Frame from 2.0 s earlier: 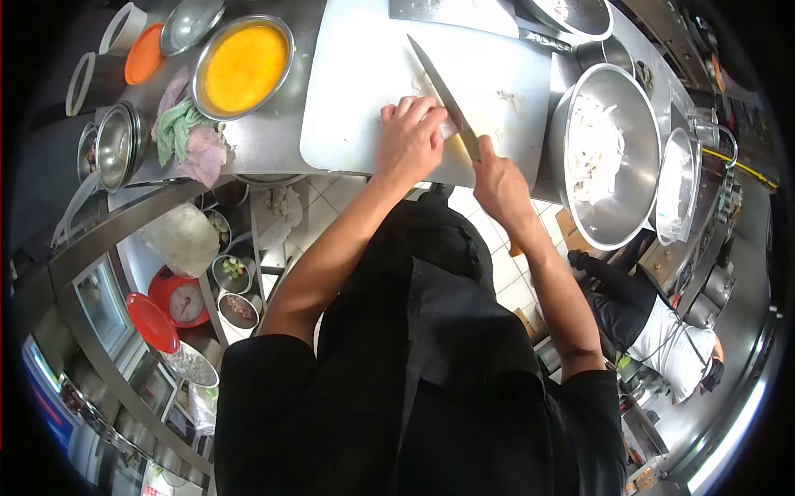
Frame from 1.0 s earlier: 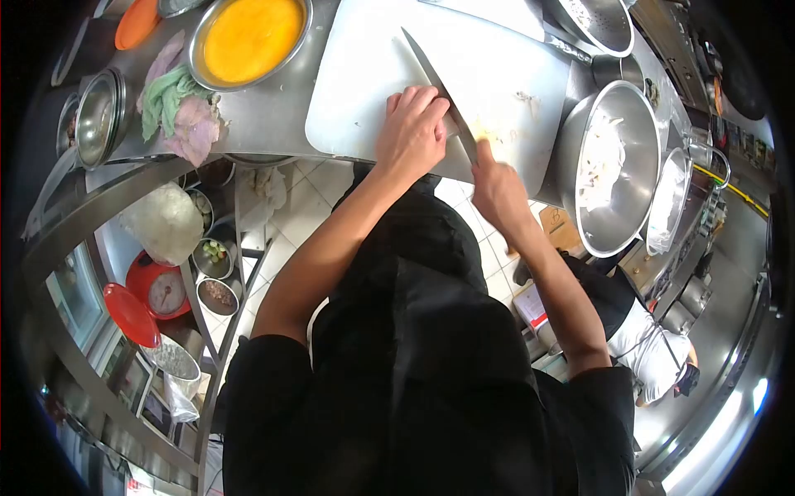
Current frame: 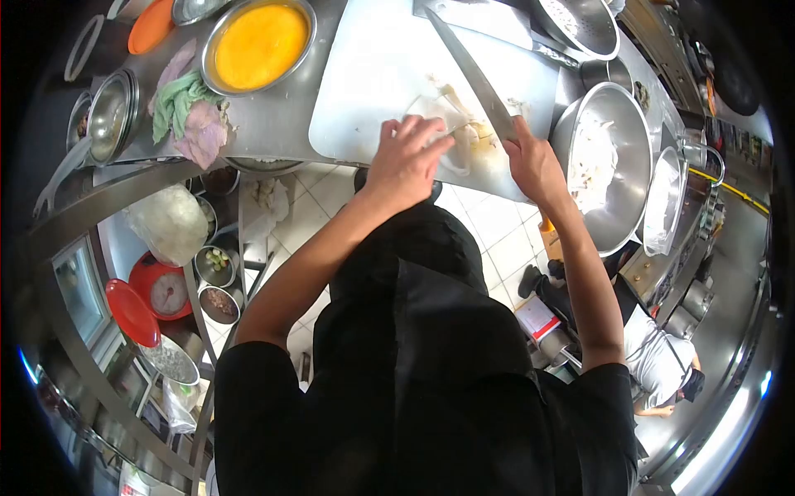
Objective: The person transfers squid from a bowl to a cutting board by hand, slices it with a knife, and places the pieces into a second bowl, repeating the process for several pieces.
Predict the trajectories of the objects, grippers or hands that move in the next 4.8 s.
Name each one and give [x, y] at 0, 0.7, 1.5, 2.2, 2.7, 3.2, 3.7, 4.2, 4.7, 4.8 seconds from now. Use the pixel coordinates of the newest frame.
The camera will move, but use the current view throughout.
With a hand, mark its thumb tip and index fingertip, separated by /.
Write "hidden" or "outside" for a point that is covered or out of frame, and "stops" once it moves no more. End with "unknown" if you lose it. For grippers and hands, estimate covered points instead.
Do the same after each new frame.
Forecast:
long knife with yellow handle: [497, 114] [476, 226] [455, 155] [422, 173] [447, 155] [393, 142] [564, 172] [615, 220] [653, 241] [657, 243]
white squid piece: [437, 131] [384, 135] [396, 140] [388, 142] [379, 137] [382, 147] hidden hidden hidden hidden
handful of white squid strips: hidden [463, 122] [463, 122] [463, 122] [463, 122] [463, 122] [463, 122] [472, 114] [545, 109] [609, 129]
left hand: [431, 155]/[450, 139] [366, 138]/[386, 121] [380, 151]/[394, 132] [379, 134]/[392, 120] [365, 143]/[373, 127] [378, 144]/[381, 126] [423, 121]/[437, 97] [472, 137]/[492, 109] [558, 122]/[571, 116] [616, 149]/[629, 135]
right hand: [508, 140]/[514, 121] [488, 259]/[494, 241] [465, 184]/[470, 170] [446, 215]/[447, 191] [462, 191]/[468, 171] [415, 176]/[417, 156] [555, 197]/[557, 175] [608, 244]/[610, 224] [645, 265]/[647, 243] [649, 265]/[651, 244]

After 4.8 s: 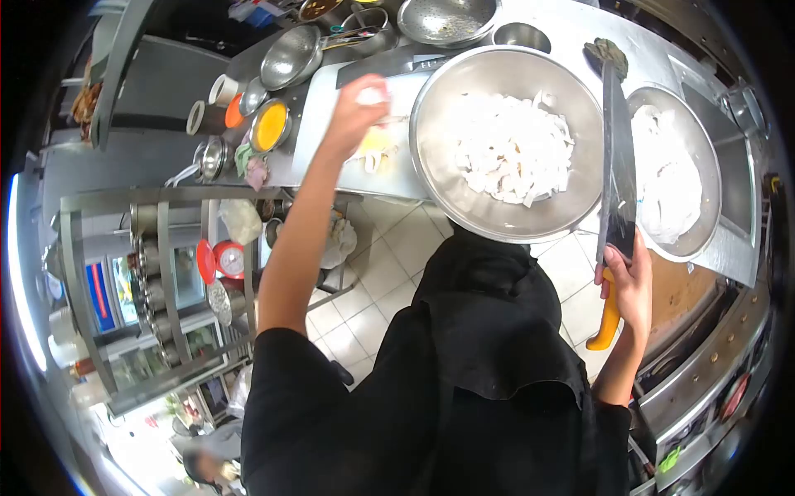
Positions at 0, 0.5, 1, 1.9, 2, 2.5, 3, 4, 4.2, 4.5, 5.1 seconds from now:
long knife with yellow handle: [619, 208] [635, 246] [672, 234] [726, 251] [732, 239] [749, 203] [379, 148] [350, 141] [350, 127] [346, 162] [351, 135]
white squid piece: hidden hidden hidden [648, 142] [643, 138] [651, 119] [317, 153] [322, 153] [321, 149] [324, 151] [317, 150]
few white squid strips: [370, 161] [365, 160] [335, 143] hidden hidden hidden hidden hidden hidden hidden hidden
left hand: [388, 105]/[392, 86] [366, 154]/[351, 147] [353, 142]/[357, 133] [637, 165]/[642, 150] [635, 164]/[639, 155] [639, 121]/[639, 113] [314, 152]/[323, 142] [332, 141]/[330, 134] [327, 144]/[324, 135] [325, 147]/[322, 137] [318, 150]/[313, 143]
right hand: [608, 247]/[616, 214] [621, 275]/[630, 248] [664, 267]/[672, 244] [718, 279]/[723, 253] [726, 268]/[725, 245] [727, 235]/[742, 202] [377, 187]/[384, 162] [362, 151]/[358, 140] [357, 140]/[357, 129] [353, 175]/[354, 163] [358, 150]/[360, 140]

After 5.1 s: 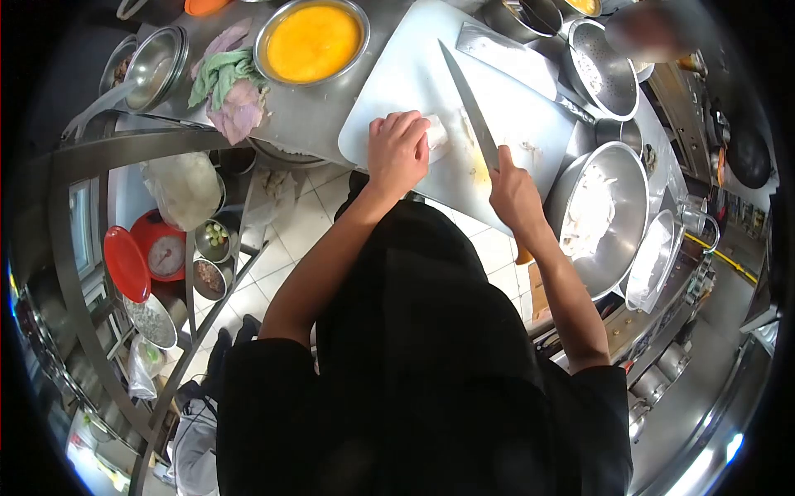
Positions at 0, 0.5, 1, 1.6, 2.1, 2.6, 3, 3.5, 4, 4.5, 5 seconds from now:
long knife with yellow handle: [484, 141] [457, 176] [457, 162] [464, 148] [464, 207] [475, 155] [453, 206] [468, 160] [433, 217] [450, 162] [412, 185]
white squid piece: [427, 136] [431, 142] [423, 142] [417, 149] [420, 146] [407, 148] [412, 150] [395, 151] [397, 160] [387, 156] [389, 164]
left hand: [424, 134]/[428, 124] [428, 137]/[437, 122] [416, 135]/[421, 122] [411, 136]/[416, 122] [408, 133]/[413, 120] [396, 132]/[398, 121] [400, 133]/[407, 120] [375, 140]/[384, 125] [389, 147]/[395, 138] [366, 153]/[378, 144] [377, 152]/[391, 143]
right hand: [494, 171]/[498, 158] [470, 211]/[476, 193] [482, 198]/[482, 179] [471, 169]/[481, 151] [478, 238]/[481, 215] [478, 180]/[487, 165] [467, 239]/[469, 213] [473, 189]/[483, 172] [445, 254]/[449, 235] [455, 194]/[465, 178] [424, 222]/[429, 206]

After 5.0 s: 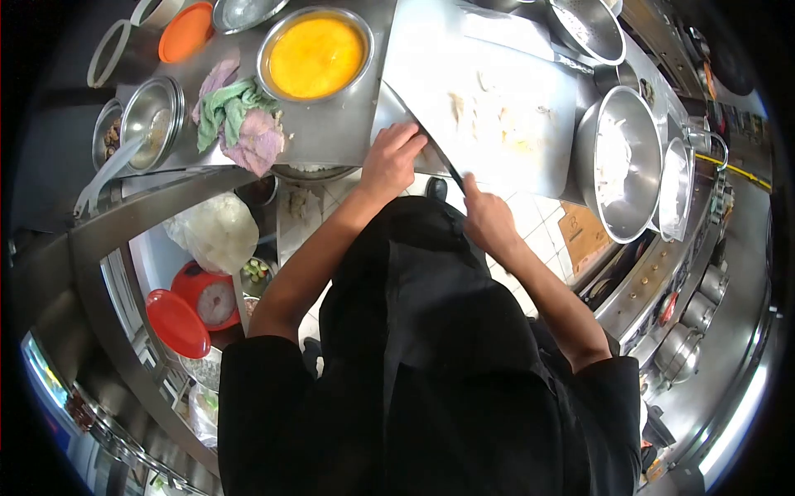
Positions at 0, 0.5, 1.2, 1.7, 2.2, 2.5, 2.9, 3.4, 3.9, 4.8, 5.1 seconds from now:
long knife with yellow handle: [452, 171] [545, 144] [592, 196] [658, 229] [647, 239] [645, 236] [636, 243] [638, 249] [667, 254] [683, 259] [685, 254]
white squid piece: hidden hidden hidden hidden hidden hidden hidden hidden hidden [670, 191] [696, 184]
handful of white squid strips: [479, 114] [479, 114] [505, 114] [643, 153] hidden hidden hidden hidden hidden hidden hidden
few white squid strips: hidden hidden hidden hidden [495, 115] [449, 97] [460, 86] [504, 83] [692, 199] hidden hidden
left hand: [412, 148]/[424, 136] [439, 135]/[447, 119] [467, 134]/[502, 130] [621, 147]/[631, 131] [518, 122]/[528, 100] [436, 101]/[436, 84] [449, 88]/[451, 82] [492, 82]/[496, 73] [681, 191]/[684, 186] [673, 182]/[673, 180] [696, 186]/[699, 173]
right hand: [473, 204]/[474, 187] [545, 173]/[548, 154] [587, 224]/[590, 209] [651, 249]/[654, 229] [642, 258]/[642, 244] [638, 258]/[639, 242] [631, 270]/[629, 252] [631, 272]/[634, 258] [661, 278]/[665, 262] [678, 273]/[679, 262] [679, 270]/[681, 256]

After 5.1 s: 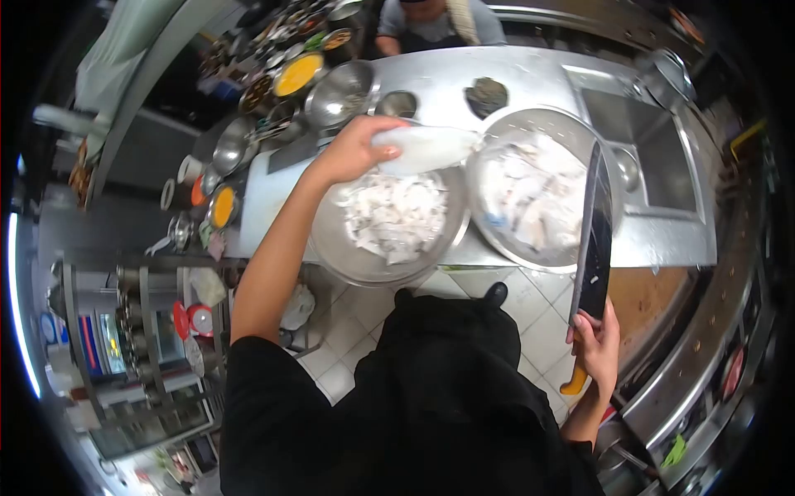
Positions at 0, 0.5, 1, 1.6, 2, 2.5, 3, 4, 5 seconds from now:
long knife with yellow handle: [593, 278] [317, 253] [286, 249] [282, 225] [285, 216] [282, 242] [272, 230] [277, 252] [276, 242]
white squid piece: [425, 148] [275, 230] [271, 223] [272, 222] [270, 226] [269, 227] [266, 228] [265, 230] [264, 235]
left hand: [396, 154]/[406, 131] [262, 238]/[266, 220] [273, 220]/[271, 212] [273, 220]/[272, 213] [273, 221]/[271, 216] [270, 223]/[268, 218] [266, 227]/[263, 220] stops
right hand: [577, 314]/[587, 286] [312, 287]/[323, 263] [290, 269]/[290, 256] [287, 237]/[286, 227] [290, 231]/[289, 220] [283, 258]/[285, 247] [275, 242]/[274, 234] [279, 265]/[278, 254] [280, 256]/[279, 246]

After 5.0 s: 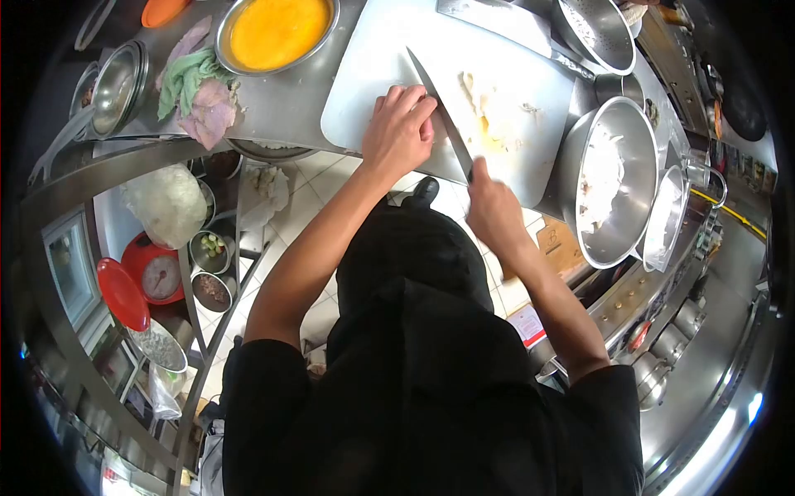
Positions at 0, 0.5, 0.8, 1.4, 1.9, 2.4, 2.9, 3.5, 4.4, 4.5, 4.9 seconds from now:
long knife with yellow handle: [462, 154] [490, 153] [483, 199] [474, 145] [430, 139] [592, 188] [620, 250] [654, 264] [643, 259] [648, 262] [652, 268]
white squid piece: [435, 129] [430, 124] [429, 129] [426, 128] [416, 138] hidden hidden hidden hidden hidden hidden
handful of white squid strips: [482, 109] [482, 109] [482, 109] [482, 109] [482, 109] [482, 109] [494, 134] [640, 177] hidden hidden hidden
few white squid strips: hidden hidden hidden hidden hidden hidden hidden hidden [514, 111] [575, 96] [633, 158]
left hand: [424, 117]/[431, 105] [415, 119]/[425, 106] [418, 118]/[426, 103] [409, 120]/[418, 109] [406, 120]/[416, 107] [437, 110]/[492, 76] [476, 128]/[491, 129] [630, 176]/[650, 158] [516, 115]/[523, 101] [578, 105]/[583, 89] [629, 169]/[642, 153]
right hand: [473, 187]/[479, 169] [499, 181]/[509, 166] [493, 229]/[500, 206] [488, 182]/[494, 163] [440, 170]/[448, 147] [586, 210]/[591, 184] [612, 263]/[616, 247] [646, 279]/[652, 260] [635, 273]/[636, 262] [638, 278]/[639, 268] [644, 280]/[646, 266]

